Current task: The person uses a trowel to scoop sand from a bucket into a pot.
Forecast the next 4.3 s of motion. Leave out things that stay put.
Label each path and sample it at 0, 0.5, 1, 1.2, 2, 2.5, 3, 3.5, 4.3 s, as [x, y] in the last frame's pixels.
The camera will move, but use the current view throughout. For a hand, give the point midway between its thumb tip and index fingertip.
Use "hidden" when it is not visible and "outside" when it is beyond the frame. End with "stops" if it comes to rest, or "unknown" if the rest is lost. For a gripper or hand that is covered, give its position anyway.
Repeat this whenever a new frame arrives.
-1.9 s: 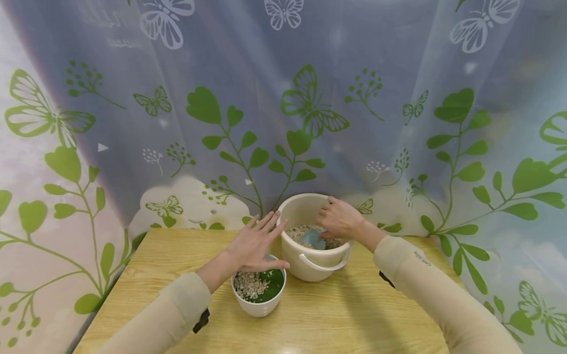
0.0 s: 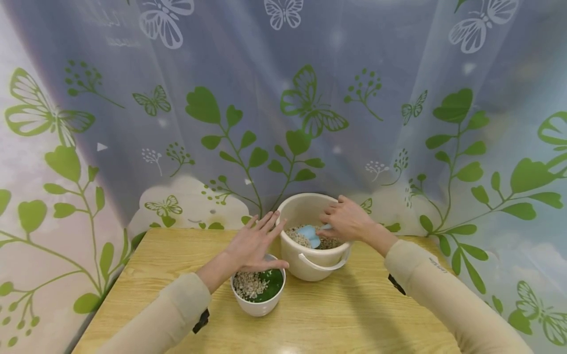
light blue plastic trowel: [311, 235] [311, 233] [312, 231] [312, 230] [313, 227] [313, 226] [312, 225] [306, 230] [289, 241]
right hand: [322, 228] [324, 225] [327, 222] [328, 222] [329, 220] [330, 220] [329, 219] [322, 223] [306, 231]

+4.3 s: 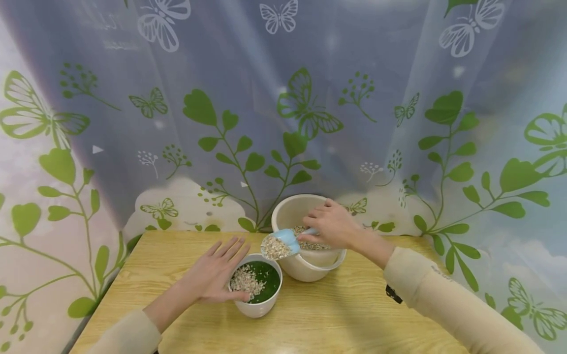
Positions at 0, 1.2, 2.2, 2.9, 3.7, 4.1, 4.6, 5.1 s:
light blue plastic trowel: [285, 242] [270, 255] [268, 256] [271, 257] [278, 263] [280, 263] [287, 250] [299, 229]
right hand: [302, 232] [286, 241] [286, 241] [286, 241] [288, 244] [291, 244] [301, 233] [317, 216]

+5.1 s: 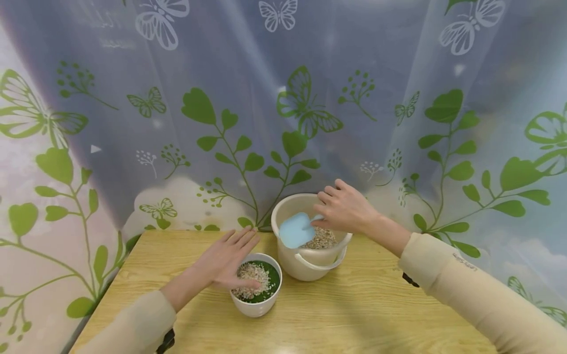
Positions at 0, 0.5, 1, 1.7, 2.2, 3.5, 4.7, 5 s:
light blue plastic trowel: [299, 229] [312, 223] [320, 227] [314, 227] [311, 225] [301, 232] [301, 238] [302, 238]
left hand: [262, 254] [272, 245] [281, 241] unknown
right hand: [316, 216] [325, 210] [329, 214] [321, 215] [318, 214] [309, 223] [307, 229] [308, 228]

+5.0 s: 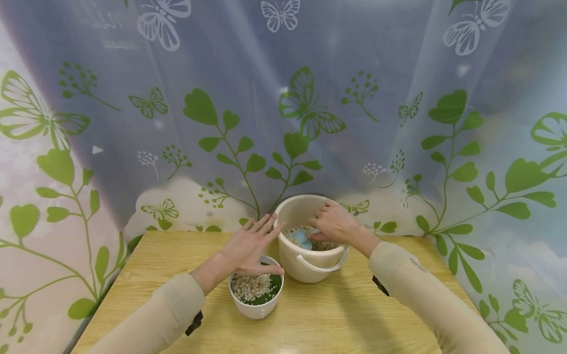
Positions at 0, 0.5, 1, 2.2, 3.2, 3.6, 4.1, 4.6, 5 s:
light blue plastic trowel: [304, 239] [305, 238] [305, 235] [308, 230] [310, 225] [308, 227] [302, 234] [287, 244] [279, 254]
right hand: [310, 229] [313, 228] [317, 226] [324, 224] [326, 219] [326, 222] [320, 227] [305, 233] [299, 242]

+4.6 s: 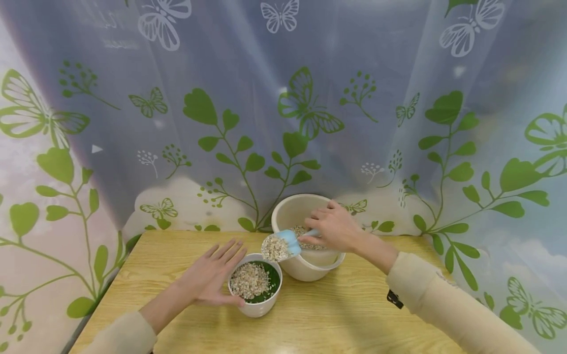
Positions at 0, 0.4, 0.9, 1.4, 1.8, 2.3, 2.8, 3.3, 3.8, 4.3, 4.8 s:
light blue plastic trowel: [286, 243] [278, 252] [275, 259] [273, 261] [272, 261] [271, 261] [275, 261] [278, 260] [281, 258] [282, 257] [284, 251]
right hand: [303, 232] [297, 240] [291, 245] [289, 244] [288, 244] [287, 244] [287, 244] [288, 243] [291, 240] [292, 239] [301, 234]

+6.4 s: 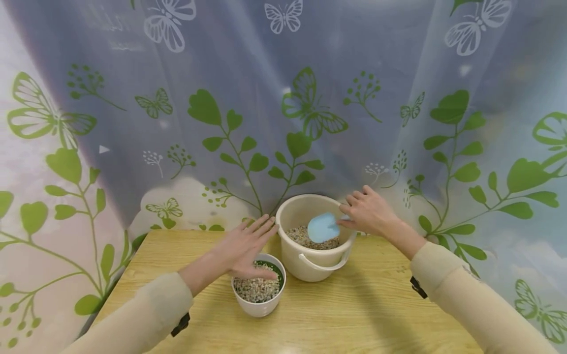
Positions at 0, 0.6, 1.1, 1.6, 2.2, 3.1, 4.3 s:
light blue plastic trowel: [325, 227] [319, 229] [320, 230] [324, 228] [326, 226] [316, 236] [310, 239]
right hand: [338, 215] [329, 217] [328, 218] [330, 215] [329, 215] [321, 225] [313, 229]

